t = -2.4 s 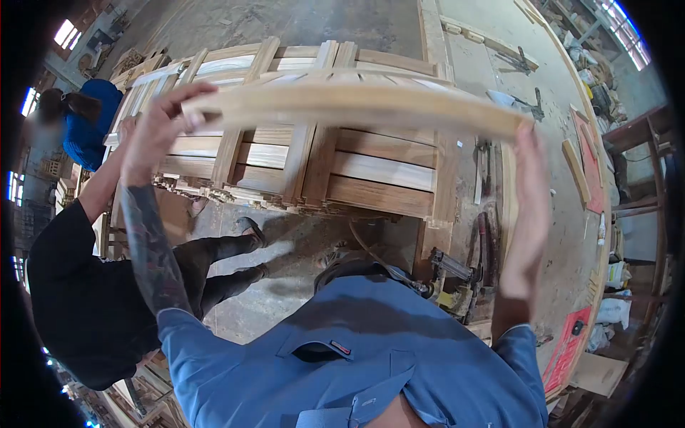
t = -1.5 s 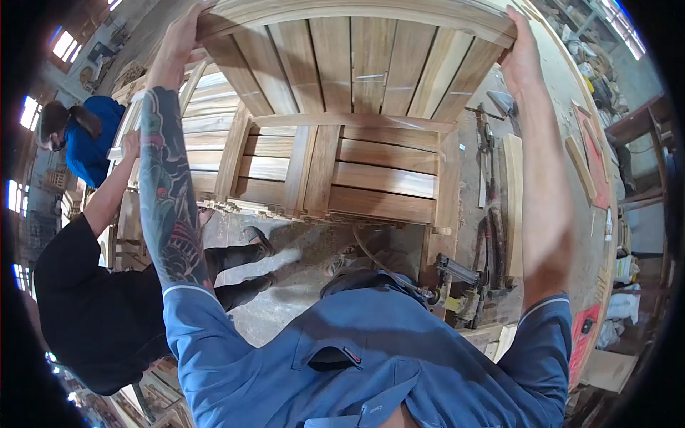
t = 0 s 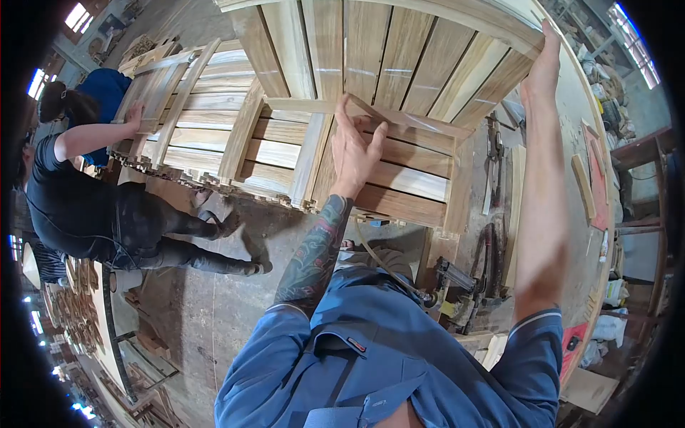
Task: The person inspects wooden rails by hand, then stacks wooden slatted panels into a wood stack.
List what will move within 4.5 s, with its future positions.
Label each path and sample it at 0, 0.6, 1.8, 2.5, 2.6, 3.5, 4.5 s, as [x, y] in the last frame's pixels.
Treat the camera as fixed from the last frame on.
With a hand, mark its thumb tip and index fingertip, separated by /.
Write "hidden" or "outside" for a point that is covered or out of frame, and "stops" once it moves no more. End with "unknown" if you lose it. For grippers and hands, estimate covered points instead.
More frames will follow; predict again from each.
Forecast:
left hand: [382, 126]/[344, 96] [377, 122]/[325, 94] [375, 126]/[321, 97] [379, 128]/[326, 95] [382, 132]/[337, 91] [395, 142]/[374, 98] [402, 148]/[385, 102]

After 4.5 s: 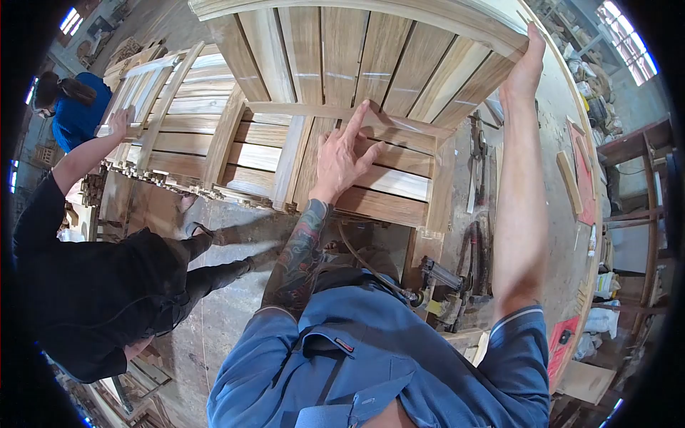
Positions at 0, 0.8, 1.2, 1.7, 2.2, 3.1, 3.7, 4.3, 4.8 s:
left hand: [382, 148]/[364, 103] [465, 157]/[461, 104] [448, 143]/[406, 95] [437, 147]/[406, 95] [398, 124]/[369, 85] [311, 95]/[264, 86] [320, 97]/[276, 77] [376, 115]/[338, 77] [359, 124]/[337, 76]

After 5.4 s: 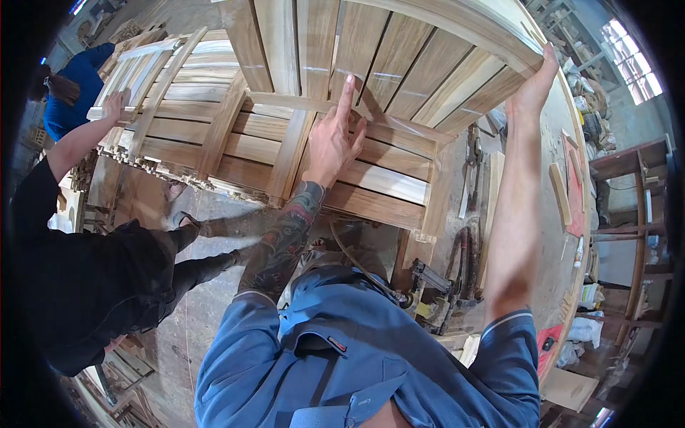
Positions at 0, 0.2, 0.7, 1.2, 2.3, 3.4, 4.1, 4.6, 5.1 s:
left hand: [361, 122]/[344, 77] [360, 122]/[344, 78] [361, 124]/[344, 78] [362, 123]/[345, 78] [361, 124]/[344, 79] [318, 104]/[274, 82] [353, 117]/[336, 79] [402, 140]/[405, 100] [450, 157]/[447, 105]

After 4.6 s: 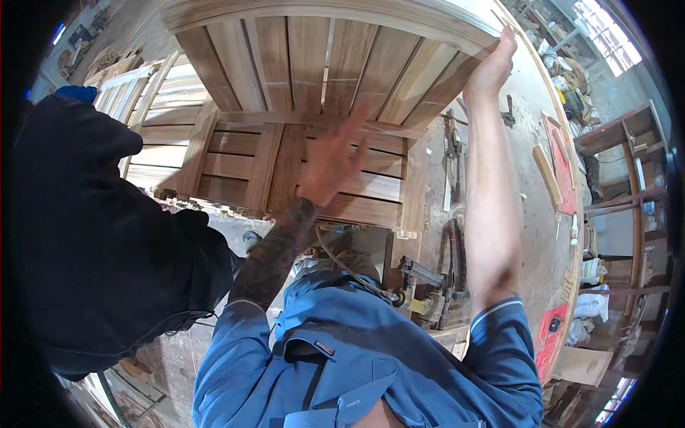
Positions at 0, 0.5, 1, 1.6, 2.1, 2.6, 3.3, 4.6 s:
wooden slatted panel with curved rail: [330, 66] [331, 67] [329, 67] [329, 67] [328, 66] [329, 65] [328, 67] [304, 174]
left hand: [366, 140]/[363, 101] [419, 151]/[407, 100] [408, 140]/[377, 89] [381, 133]/[341, 87] [333, 108]/[278, 86] [371, 132]/[343, 86] [372, 136]/[343, 86] [158, 228]/[164, 207]
right hand: [510, 30]/[491, 19] [511, 31]/[493, 20] [510, 29]/[486, 19] [509, 30]/[491, 20] [509, 31]/[493, 20] [510, 31]/[492, 20] [510, 31]/[497, 24] [465, 249]/[456, 232]

